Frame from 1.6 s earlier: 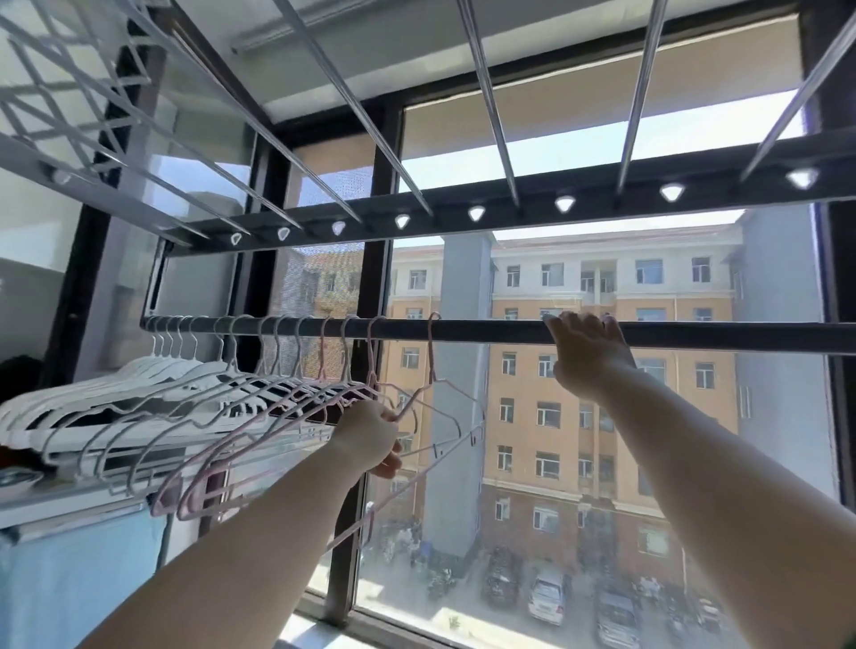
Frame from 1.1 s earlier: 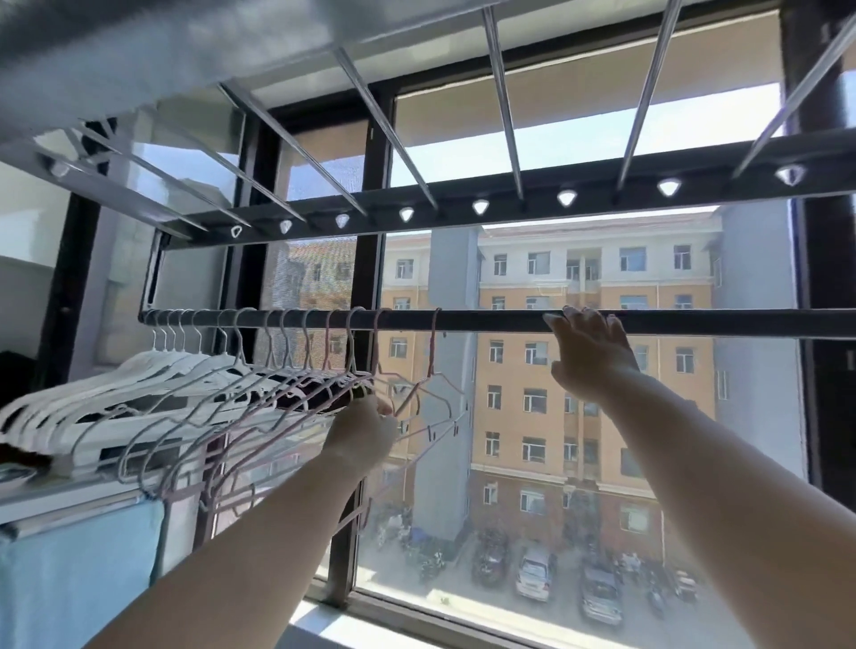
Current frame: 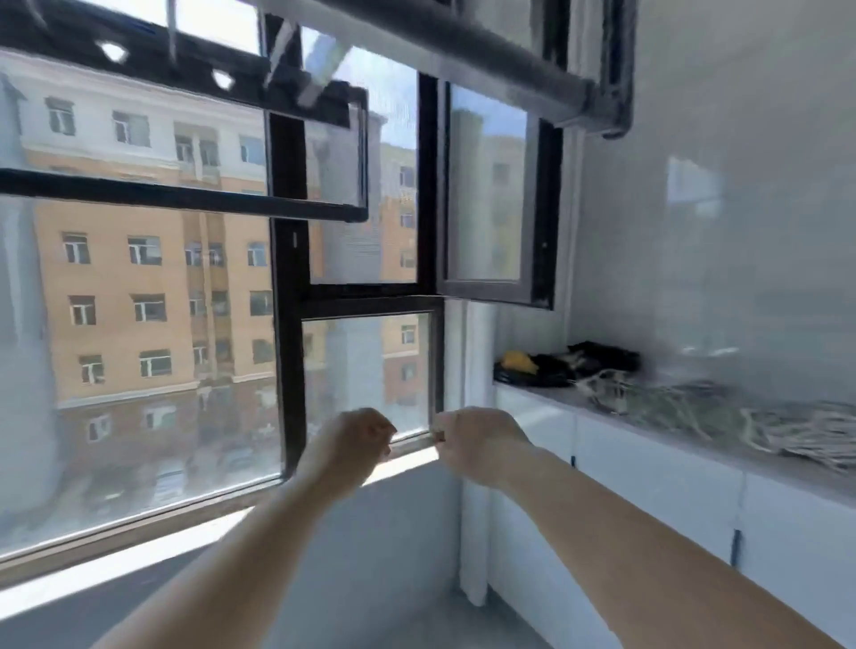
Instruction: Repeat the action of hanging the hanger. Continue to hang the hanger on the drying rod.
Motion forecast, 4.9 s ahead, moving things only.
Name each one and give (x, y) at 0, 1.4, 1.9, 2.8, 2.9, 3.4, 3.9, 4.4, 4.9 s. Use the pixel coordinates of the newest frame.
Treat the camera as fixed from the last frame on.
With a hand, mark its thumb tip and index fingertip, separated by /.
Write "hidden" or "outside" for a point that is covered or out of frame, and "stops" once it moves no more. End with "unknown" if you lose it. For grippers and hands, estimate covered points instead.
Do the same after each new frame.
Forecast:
pink thin hanger: hidden (722, 398) (725, 391) (720, 380) (724, 376) (729, 371) (741, 364) (700, 364) (695, 356)
white flat hanger with metal hook: hidden (763, 412) (763, 412) (763, 412) (763, 412) (763, 412) (768, 404) (785, 400) (788, 396)
stack of white hangers: (802, 432) (802, 432) outside outside outside outside outside outside outside
left hand: (383, 422)/(389, 428) (708, 445)/(699, 433) (713, 423)/(686, 411) (671, 405)/(670, 396) (669, 399)/(675, 391) (672, 399)/(683, 389) (682, 395)/(705, 383) (649, 393)/(655, 386) (636, 387)/(642, 379)
right hand: (439, 430)/(433, 431) (811, 453)/(805, 463) (755, 437)/(759, 449) (757, 440)/(759, 452) (758, 446)/(762, 455) (740, 423)/(744, 427) (734, 421)/(729, 407) (755, 420)/(742, 406) (751, 421)/(738, 409)

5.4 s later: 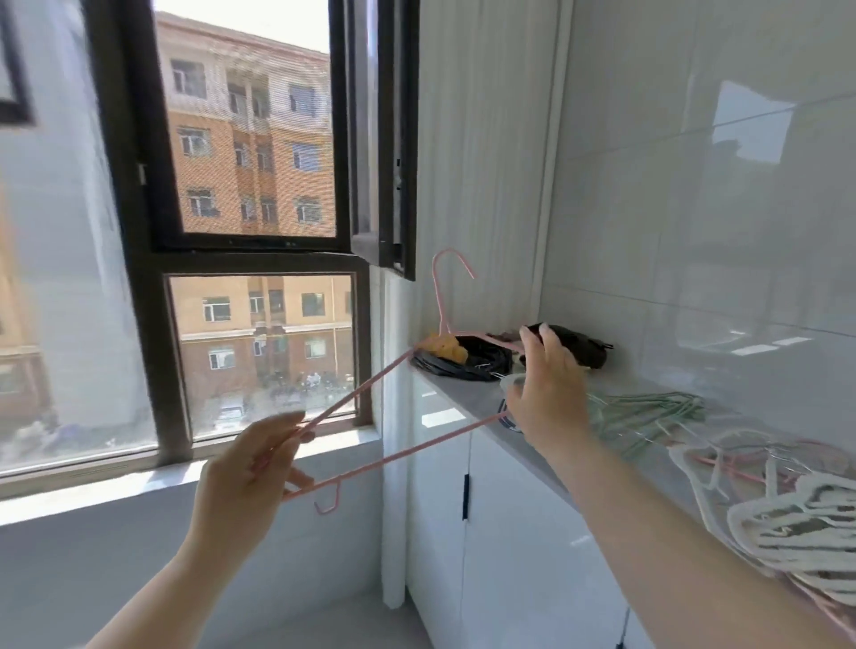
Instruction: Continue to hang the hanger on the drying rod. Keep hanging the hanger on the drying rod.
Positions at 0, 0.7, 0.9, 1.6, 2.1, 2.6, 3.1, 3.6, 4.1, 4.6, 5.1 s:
pink thin hanger: (435, 395) outside outside hidden hidden outside outside hidden hidden hidden hidden
left hand: (293, 443)/(320, 423) outside unknown
right hand: (514, 375)/(525, 324) outside outside outside outside outside outside outside outside (414, 593)/(424, 579) (657, 591)/(640, 584)

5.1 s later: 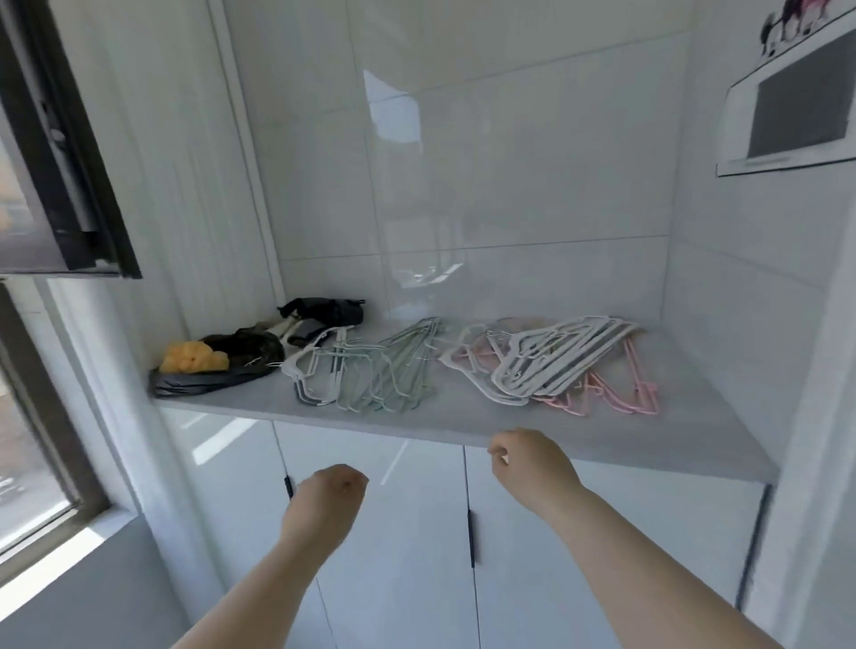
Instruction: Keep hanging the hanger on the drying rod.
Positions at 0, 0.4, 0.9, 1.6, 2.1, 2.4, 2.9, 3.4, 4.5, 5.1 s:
gray thin hanger: hidden (484, 357) (484, 357) (480, 357) (462, 340) (462, 336) (455, 336) (452, 339) (442, 340) (452, 346)
stack of white hangers: (559, 355) (559, 355) (558, 342) (565, 340) (565, 339) (564, 340) (570, 346) (585, 348) (589, 343) (589, 333)
left hand: (357, 474)/(365, 485) (403, 416)/(404, 408) (453, 355)/(444, 367) (465, 354)/(469, 362) (442, 329)/(438, 330) (440, 325)/(437, 334) (432, 337)/(441, 344) (428, 338)/(437, 348) (412, 345)/(422, 353) (423, 350)/(432, 359)
right hand: (499, 444)/(486, 448) (525, 420)/(515, 416) (480, 363)/(479, 364) (497, 359)/(485, 353) (498, 362)/(487, 354) (496, 364)/(491, 353) (529, 351)/(523, 334) (558, 346)/(545, 333) (512, 325)/(501, 324) (507, 308)/(507, 307)

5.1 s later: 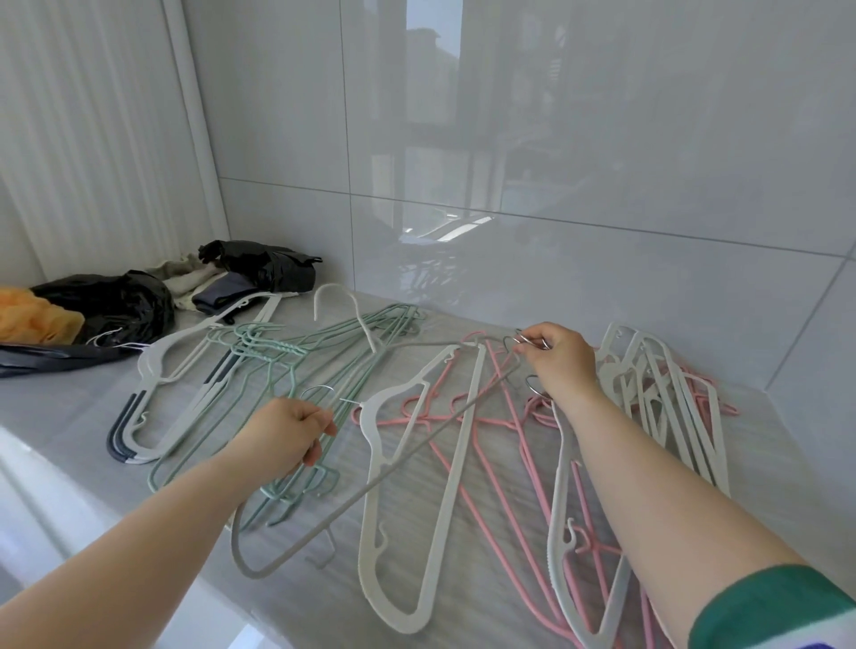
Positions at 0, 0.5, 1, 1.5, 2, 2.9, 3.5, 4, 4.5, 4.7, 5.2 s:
gray thin hanger: (379, 418) (291, 373) (128, 489) hidden hidden hidden hidden hidden hidden hidden hidden
stack of white hangers: (655, 428) (651, 436) (638, 441) hidden hidden hidden hidden hidden hidden hidden hidden
left hand: (326, 410)/(333, 438) (228, 394)/(247, 418) outside/(20, 562) unknown
right hand: (513, 342)/(513, 338) (497, 391)/(494, 374) (480, 376)/(498, 347) unknown

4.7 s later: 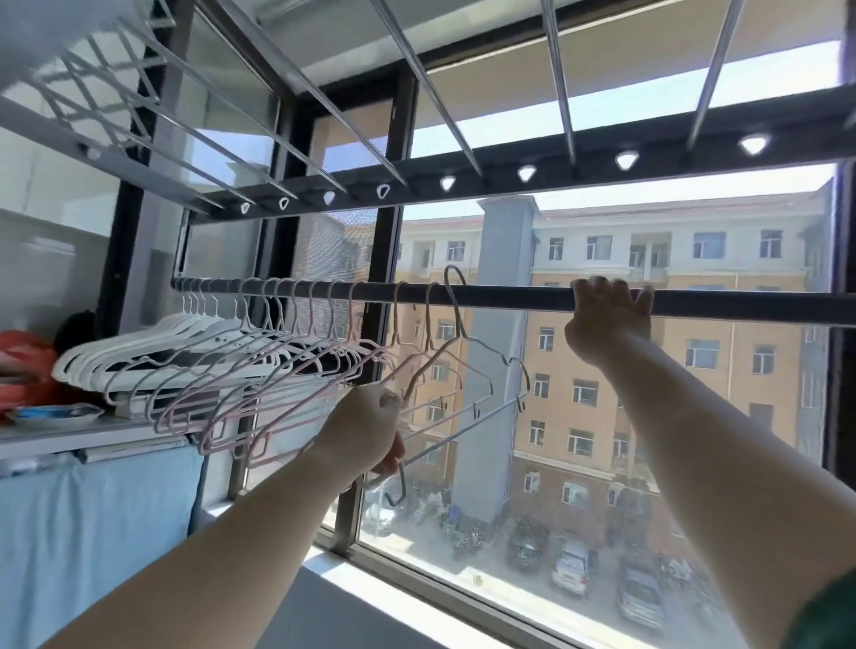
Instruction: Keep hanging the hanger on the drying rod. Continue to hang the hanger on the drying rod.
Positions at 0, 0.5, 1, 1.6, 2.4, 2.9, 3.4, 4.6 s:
left hand: (395, 393)/(407, 402) (418, 414)/(420, 417) (423, 421)/(427, 400) outside unknown
right hand: (586, 315)/(578, 284) (579, 322)/(574, 279) (607, 347)/(615, 307) outside unknown

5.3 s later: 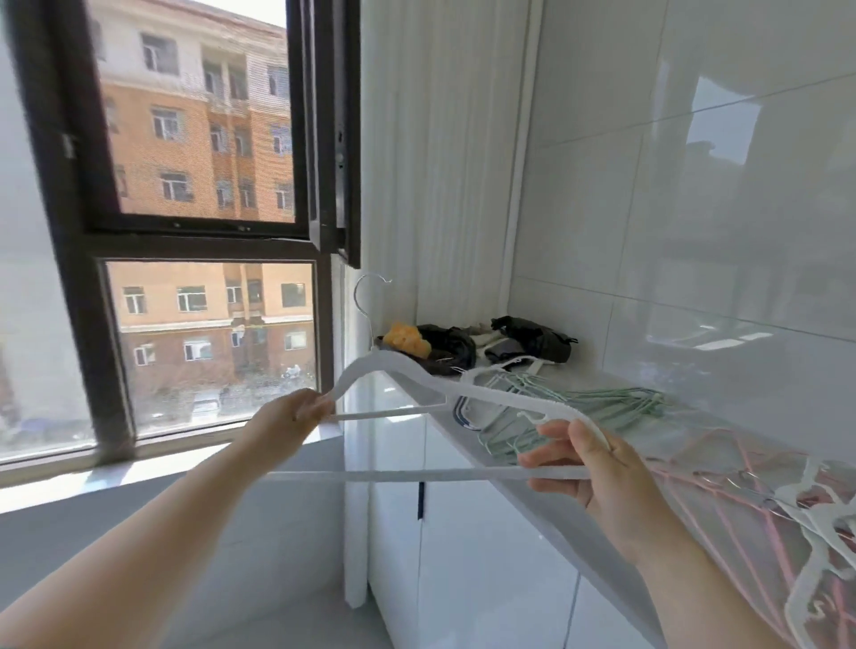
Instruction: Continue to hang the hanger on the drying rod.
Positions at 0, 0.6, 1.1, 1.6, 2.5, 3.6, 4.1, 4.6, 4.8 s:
white flat hanger with metal hook: (408, 422) outside hidden hidden hidden hidden hidden hidden hidden
left hand: (328, 396)/(331, 413) outside unknown
right hand: (579, 440)/(531, 437) (5, 355)/outside outside outside outside outside (38, 459)/(72, 451) (584, 585)/(574, 572) (667, 629)/(659, 590)

